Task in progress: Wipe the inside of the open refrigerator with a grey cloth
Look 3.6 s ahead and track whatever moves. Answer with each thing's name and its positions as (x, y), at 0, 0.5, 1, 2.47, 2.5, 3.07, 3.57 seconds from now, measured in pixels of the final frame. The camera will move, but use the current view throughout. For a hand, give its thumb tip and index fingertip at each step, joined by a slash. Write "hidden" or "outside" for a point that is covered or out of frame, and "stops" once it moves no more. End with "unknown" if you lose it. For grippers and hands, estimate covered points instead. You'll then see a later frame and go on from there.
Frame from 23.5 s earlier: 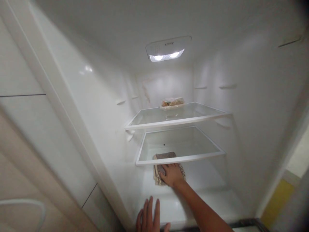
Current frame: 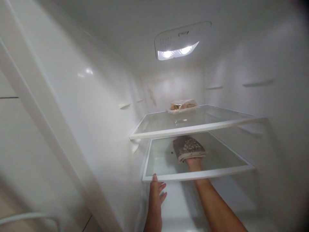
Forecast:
grey patterned cloth: hidden hidden (252, 163) (220, 159) (220, 159) (226, 160) (198, 155)
left hand: (152, 176)/(156, 175) (152, 175)/(156, 175) (152, 176)/(155, 176) (161, 184)/(164, 193) (166, 186)/(168, 197) (259, 172)/(239, 154) (216, 157)/(210, 148)

